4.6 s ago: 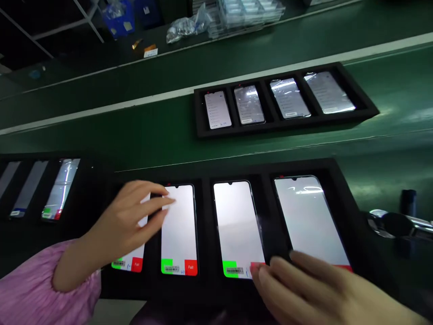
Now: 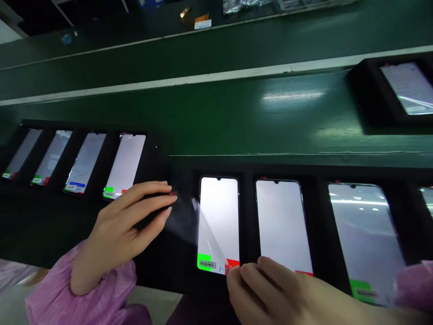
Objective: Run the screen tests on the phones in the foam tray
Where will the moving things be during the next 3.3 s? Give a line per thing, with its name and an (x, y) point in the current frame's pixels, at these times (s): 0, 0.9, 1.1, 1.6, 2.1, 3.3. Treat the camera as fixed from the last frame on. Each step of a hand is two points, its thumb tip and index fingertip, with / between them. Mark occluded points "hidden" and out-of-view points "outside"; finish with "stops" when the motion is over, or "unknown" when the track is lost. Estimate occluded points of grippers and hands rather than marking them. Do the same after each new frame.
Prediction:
clear screen film with barcode label: (219, 226) (225, 177) (225, 185) (220, 223) (218, 236) (218, 236)
left hand: (164, 205)/(176, 200) (204, 320)/(183, 265) (228, 314)/(192, 251) (250, 319)/(225, 252) outside/(193, 281) (225, 275)/(229, 255)
right hand: (239, 294)/(239, 293) (236, 173)/(247, 171) (237, 189)/(246, 184) (240, 213)/(244, 205) outside/(291, 297) outside

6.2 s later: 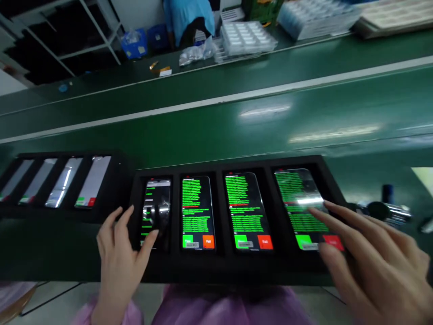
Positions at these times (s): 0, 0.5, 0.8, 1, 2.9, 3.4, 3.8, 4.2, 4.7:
left hand: (155, 230)/(134, 205) (186, 252)/(188, 228) (150, 275)/(148, 250) unknown
right hand: (316, 242)/(307, 210) (254, 261)/(245, 231) (315, 276)/(292, 257) (334, 279)/(312, 252) unknown

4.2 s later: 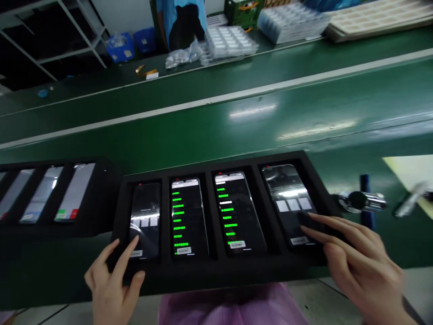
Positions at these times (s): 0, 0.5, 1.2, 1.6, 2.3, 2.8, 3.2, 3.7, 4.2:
left hand: (137, 267)/(134, 242) (139, 265)/(133, 240) (141, 263)/(137, 237) (148, 249)/(140, 229) (188, 252)/(176, 220) (190, 265)/(180, 235) (192, 264)/(183, 235) stops
right hand: (324, 239)/(302, 229) (298, 229)/(283, 213) (261, 249)/(246, 230) (259, 250)/(248, 230) unknown

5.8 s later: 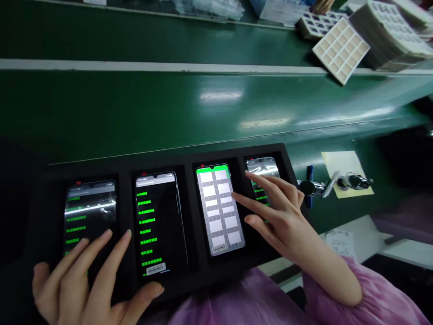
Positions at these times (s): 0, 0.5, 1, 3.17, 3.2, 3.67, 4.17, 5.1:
right hand: (245, 213)/(233, 196) (259, 284)/(247, 246) (232, 303)/(219, 252) (239, 266)/(224, 226) (240, 266)/(225, 226) (226, 283)/(214, 236) (246, 252)/(235, 218) (238, 226)/(227, 196)

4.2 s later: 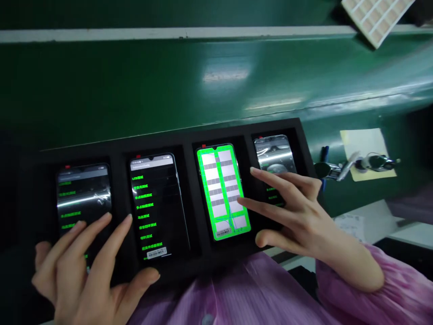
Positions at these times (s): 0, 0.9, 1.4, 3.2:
left hand: (151, 261)/(125, 221) (143, 261)/(120, 223) (141, 266)/(117, 222) (131, 275)/(123, 256)
right hand: (251, 236)/(240, 201) (244, 209)/(231, 178) (212, 195)/(205, 168) (314, 236)/(302, 214)

